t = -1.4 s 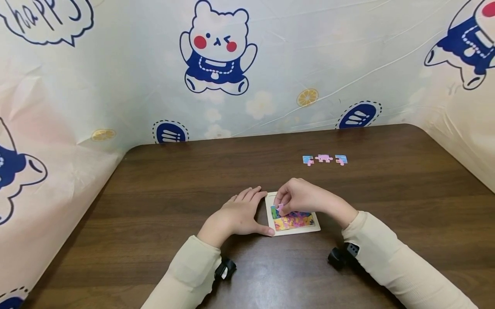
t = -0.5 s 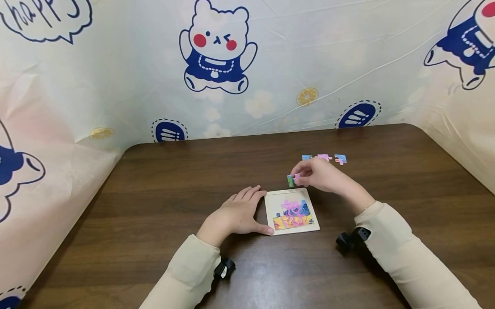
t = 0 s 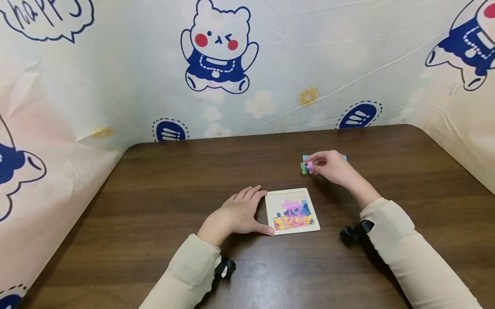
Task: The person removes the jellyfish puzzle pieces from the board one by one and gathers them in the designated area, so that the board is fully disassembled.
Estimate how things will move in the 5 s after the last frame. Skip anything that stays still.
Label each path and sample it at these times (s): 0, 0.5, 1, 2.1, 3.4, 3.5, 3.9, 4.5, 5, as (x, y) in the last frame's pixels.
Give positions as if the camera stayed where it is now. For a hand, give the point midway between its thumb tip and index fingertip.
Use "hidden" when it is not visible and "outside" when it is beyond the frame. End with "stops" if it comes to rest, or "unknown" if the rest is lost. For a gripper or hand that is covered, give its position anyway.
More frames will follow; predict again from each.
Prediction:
right hand: (302, 165) (308, 165) (307, 168) (291, 177) (281, 207) (281, 206) (282, 206) (284, 206) (286, 201)

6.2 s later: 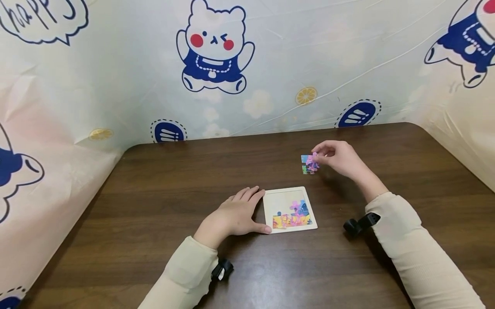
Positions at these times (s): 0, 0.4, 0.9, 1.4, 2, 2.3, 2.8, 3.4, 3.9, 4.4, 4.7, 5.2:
pink and purple puzzle piece: (312, 162) (323, 163) (328, 170) (325, 169) stops
right hand: (307, 156) (317, 158) (320, 165) (318, 165) (309, 161) (300, 167) (291, 185) (288, 205) (288, 205) (289, 206) (290, 205) (290, 199)

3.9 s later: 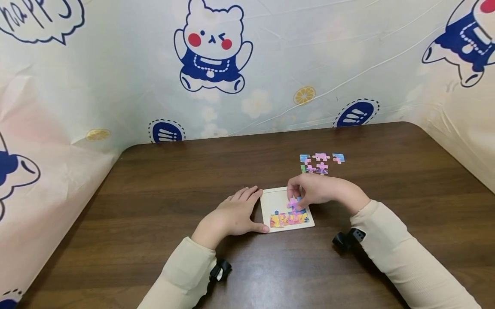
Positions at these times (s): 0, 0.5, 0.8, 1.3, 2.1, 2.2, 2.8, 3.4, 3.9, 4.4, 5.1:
blue and pink puzzle piece: (297, 204) (298, 204) (299, 203) (298, 198) (324, 167) (325, 167) (338, 168) stops
right hand: (287, 205) (288, 206) (289, 205) (289, 199) (314, 168) (316, 167) (329, 166) (329, 167) (312, 167) (287, 183) (270, 213)

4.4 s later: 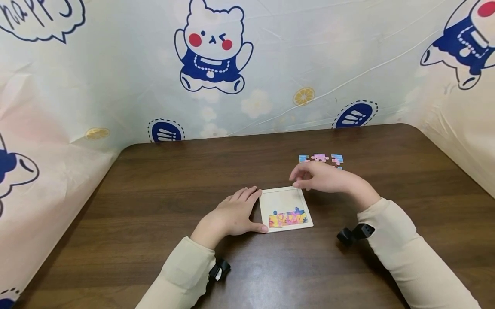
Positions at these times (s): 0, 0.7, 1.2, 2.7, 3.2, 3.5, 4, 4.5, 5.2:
yellow corner puzzle piece: (275, 221) (275, 221) (274, 220) (283, 206) (294, 193) (301, 185) (310, 181) stops
right hand: (286, 183) (269, 213) (269, 220) (274, 205) (285, 191) (293, 183) (302, 177) (301, 179) (296, 177)

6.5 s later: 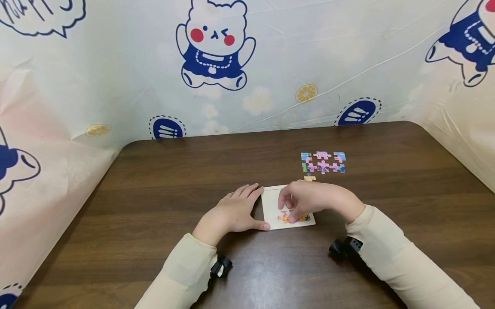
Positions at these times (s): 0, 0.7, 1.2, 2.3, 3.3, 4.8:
pink and orange puzzle piece: (288, 217) (288, 217) (288, 216) (286, 214) (288, 205) (327, 178)
right hand: (280, 216) (280, 217) (279, 216) (279, 214) (280, 203) (317, 176)

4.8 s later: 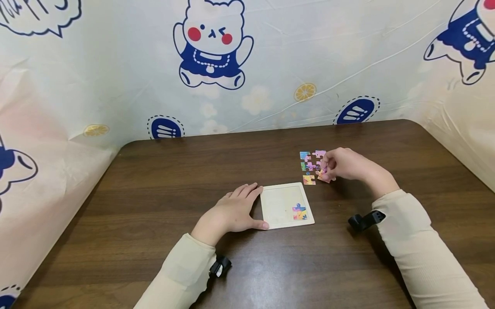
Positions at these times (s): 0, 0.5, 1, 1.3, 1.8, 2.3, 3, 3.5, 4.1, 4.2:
yellow and blue corner puzzle piece: (300, 213) (300, 213) (300, 213) (300, 213) (300, 213) (298, 211) (298, 206) (300, 200) (311, 185) (317, 179)
right hand: (316, 175) (315, 178) (312, 176) (300, 180) (288, 203) (289, 214) (287, 209) (288, 198) (300, 181) (306, 175)

